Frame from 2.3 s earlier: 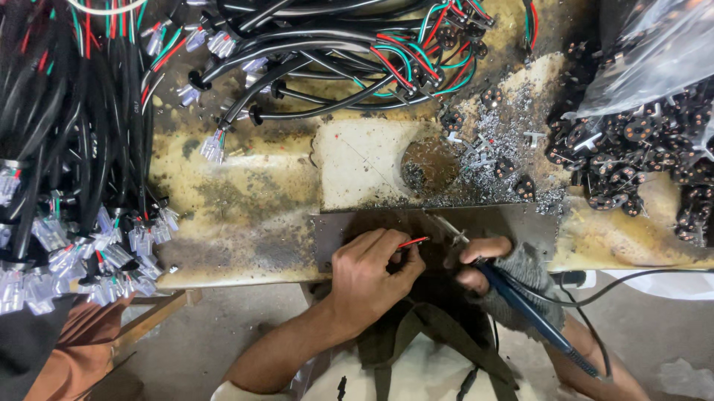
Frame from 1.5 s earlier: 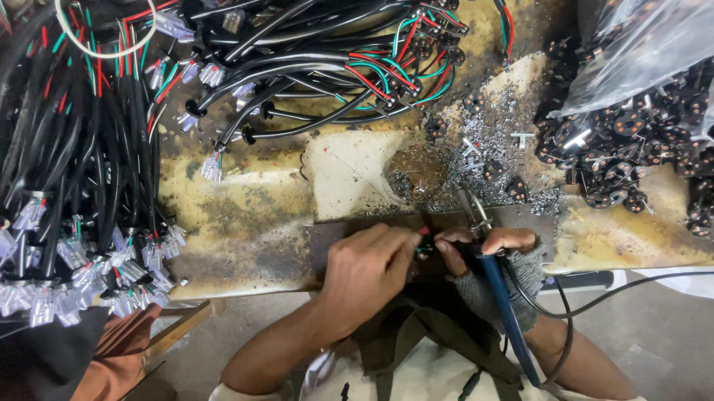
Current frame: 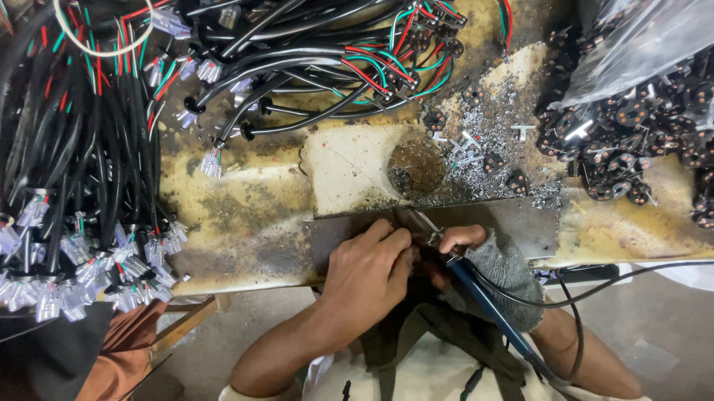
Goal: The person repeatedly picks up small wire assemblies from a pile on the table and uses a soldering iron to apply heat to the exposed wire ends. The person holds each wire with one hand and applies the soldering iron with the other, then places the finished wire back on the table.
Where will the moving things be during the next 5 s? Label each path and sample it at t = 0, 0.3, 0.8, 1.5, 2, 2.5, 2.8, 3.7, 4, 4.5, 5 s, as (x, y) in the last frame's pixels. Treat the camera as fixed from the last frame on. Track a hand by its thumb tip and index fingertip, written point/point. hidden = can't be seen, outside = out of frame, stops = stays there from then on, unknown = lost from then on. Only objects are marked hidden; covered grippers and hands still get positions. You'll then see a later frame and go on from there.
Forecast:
blue-handled soldering iron: (482, 295) (494, 334) (498, 336) (508, 336) (515, 334) (508, 326) (558, 255) (485, 280) (544, 235) (506, 275) (493, 269)
black cable assembly with colored wires: (404, 254) (402, 260) (405, 260) (407, 262) (407, 262) (405, 260) (404, 255) (403, 254) (407, 253) (407, 254) (310, 194)
small round black switch: hidden hidden hidden hidden hidden hidden hidden (499, 223) (491, 210) (446, 233) (431, 228)
left hand: (411, 255)/(404, 251) (417, 253)/(406, 254) (418, 254)/(406, 256) (421, 253)/(407, 255) (419, 253)/(406, 254) (418, 252)/(404, 254) (418, 250)/(404, 253) (417, 250)/(403, 251) (419, 249)/(407, 249) (416, 253)/(405, 253) (337, 206)/(335, 172)
right hand: (438, 278)/(444, 250) (465, 286)/(473, 283) (465, 294)/(469, 294) (477, 293)/(476, 299) (472, 288)/(473, 291) (460, 288)/(483, 286) (500, 214)/(515, 206) (488, 264)/(469, 239) (488, 222)/(524, 180) (442, 246)/(453, 230) (433, 234)/(446, 226)

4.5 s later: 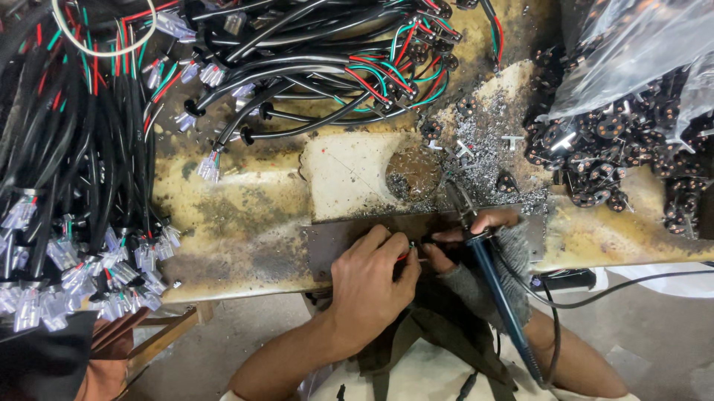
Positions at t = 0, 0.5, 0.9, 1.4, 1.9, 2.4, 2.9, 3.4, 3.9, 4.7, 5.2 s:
blue-handled soldering iron: (494, 281) (482, 275) (485, 279) (523, 275) (500, 288) (506, 278) (509, 275) (499, 285) (502, 288) (497, 300) (515, 326)
black cable assembly with colored wires: (399, 261) (307, 200) (301, 111) stops
black cable assembly with colored wires: hidden hidden (126, 190) (395, 286) (410, 284) (409, 271) (395, 278) (390, 275) (392, 274) (389, 258) (400, 256)
small round black switch: (437, 239) (423, 235) (423, 234) (426, 242) stops
left hand: (409, 259)/(399, 259) (336, 211)/(335, 177) (143, 206)/(137, 221) (374, 305)/(375, 291) (419, 296)/(406, 300) (414, 277)/(408, 270) (414, 273)/(412, 257) (416, 267)/(412, 261) (418, 262)/(413, 255) (412, 255)/(401, 251) (416, 252)/(404, 248)
right hand: (434, 252)/(444, 237) (424, 241)/(437, 233) (428, 239)/(443, 233) (451, 236)/(462, 224) (433, 264)/(451, 250) (437, 253)/(463, 236) (440, 250)/(475, 225) (429, 256)/(433, 257) (436, 251)/(432, 248) (448, 269)/(476, 244) (463, 277)/(479, 278)

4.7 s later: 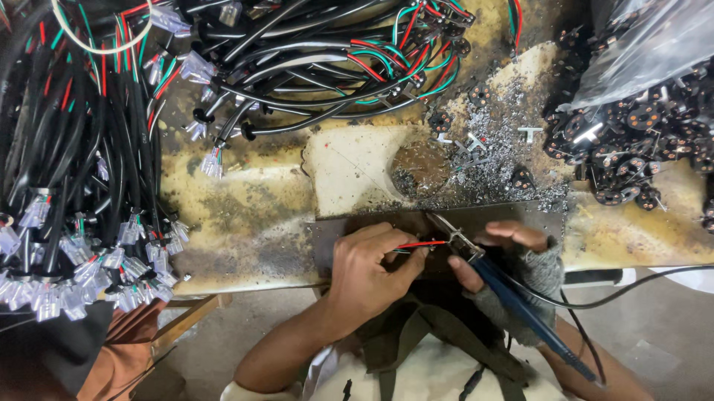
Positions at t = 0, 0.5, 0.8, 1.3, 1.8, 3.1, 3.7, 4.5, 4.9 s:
blue-handled soldering iron: (510, 299) (529, 326) (519, 332) (533, 333) (511, 339) (502, 296) (511, 282) (507, 289) (500, 298)
black cable assembly with colored wires: (396, 254) (407, 253) (410, 253) (410, 252) (408, 251) (406, 251) (395, 250) (391, 223) (392, 243)
small round black switch: (430, 245) (430, 245) (430, 245) (430, 245) (430, 245) (427, 256) (435, 240) (425, 217) (431, 244)
left hand: (420, 252)/(409, 247) (424, 248)/(412, 244) (426, 249)/(414, 245) (427, 248)/(414, 248) (426, 248)/(412, 246) (423, 248)/(412, 241) (421, 242)/(416, 232) (406, 212)/(402, 210) (413, 229)/(401, 236)
right hand: (459, 264)/(490, 240) (475, 273)/(492, 275) (479, 284)/(485, 282) (485, 279)/(500, 277) (478, 282)/(491, 283) (436, 273)/(474, 241) (444, 233)/(450, 226) (441, 243)/(442, 238) (439, 253)/(447, 248)

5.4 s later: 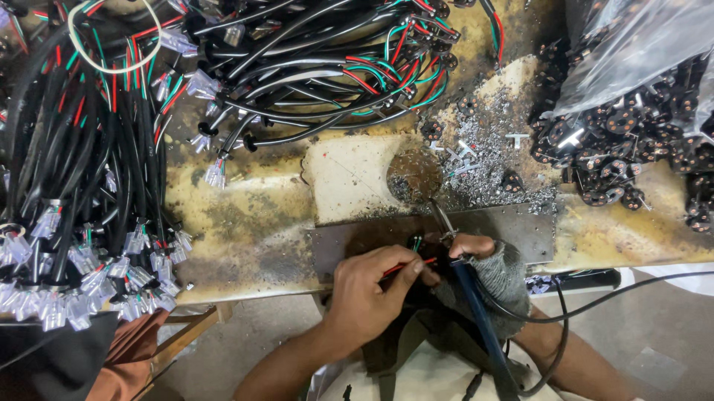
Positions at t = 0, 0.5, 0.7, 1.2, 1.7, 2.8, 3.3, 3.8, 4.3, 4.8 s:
blue-handled soldering iron: (477, 309) (493, 306) (523, 329) (503, 341) (510, 339) (538, 327) (556, 245) (495, 293) (514, 287) (497, 287)
black cable assembly with colored wires: (393, 273) (402, 260) (404, 263) (408, 264) (410, 264) (408, 261) (410, 256) (411, 255) (413, 256) (409, 249)
small round black switch: hidden hidden hidden hidden hidden hidden hidden (503, 219) (456, 233) (450, 238)
left hand: (421, 261)/(419, 258) (416, 254)/(406, 251) (418, 254)/(408, 255) (420, 255)/(409, 256) (421, 255)/(409, 255) (419, 252)/(408, 255) (419, 251)/(409, 252) (420, 250)/(408, 252) (420, 250)/(410, 252) (421, 254)/(405, 249)
right hand: (465, 242)/(447, 269) (448, 268)/(464, 249) (465, 278)/(474, 275) (479, 286)/(484, 290) (482, 290)/(486, 291) (485, 278)/(488, 272) (537, 190)/(533, 184) (494, 259)/(478, 230) (454, 245)/(497, 225) (441, 244)/(472, 232)

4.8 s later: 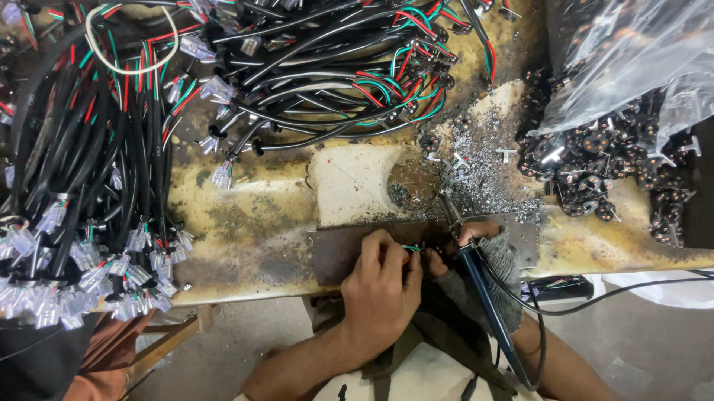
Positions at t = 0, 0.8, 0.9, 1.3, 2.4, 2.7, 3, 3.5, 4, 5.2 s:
blue-handled soldering iron: (484, 292) (483, 291) (483, 289) (485, 293) (515, 278) (515, 278) (513, 282) (505, 286) (493, 301) (505, 329)
black cable assembly with colored wires: (402, 256) (312, 86) stops
black cable assembly with colored wires: hidden hidden (137, 201) (100, 236) (408, 275) (382, 261) (390, 271) (394, 269) (386, 219) (408, 259)
left hand: (414, 259)/(399, 255) (186, 215)/(172, 211) (177, 224)/(163, 224) (122, 239)/(104, 235) (427, 273)/(421, 259) (400, 248)/(399, 252) (414, 255)/(406, 249) (414, 262)/(409, 251) (399, 214)/(388, 210) (425, 256)/(411, 256)
right hand: (432, 252)/(461, 240) (431, 246)/(465, 239) (431, 241)/(462, 238) (442, 252)/(468, 240) (450, 248)/(477, 230) (448, 250)/(483, 229) (445, 251)/(484, 233) (435, 250)/(433, 252) (444, 262)/(472, 248) (471, 285)/(483, 285)

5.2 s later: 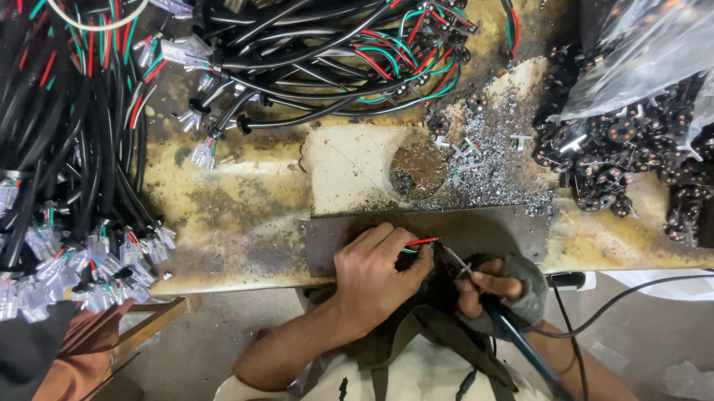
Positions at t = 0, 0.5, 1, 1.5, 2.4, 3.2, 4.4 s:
blue-handled soldering iron: (504, 325) (505, 328) (514, 328) (480, 313) (494, 284) (505, 296) (478, 302)
black cable assembly with colored wires: (406, 251) (409, 254) (408, 253) (406, 249) (404, 247) (391, 226) (395, 262)
small round black switch: (435, 245) (435, 245) (435, 245) (435, 245) (434, 242) (431, 230) (424, 246)
left hand: (424, 248)/(410, 248) (429, 252)/(414, 249) (427, 249)/(413, 249) (425, 246)/(411, 247) (420, 251)/(411, 241) (400, 208)/(394, 210) (412, 256)/(405, 254)
right hand: (470, 278)/(483, 279) (473, 288)/(477, 297) (474, 276)/(489, 273) (459, 282)/(453, 273) (432, 239)/(465, 226) (441, 247)/(476, 237) (432, 266)/(445, 262)

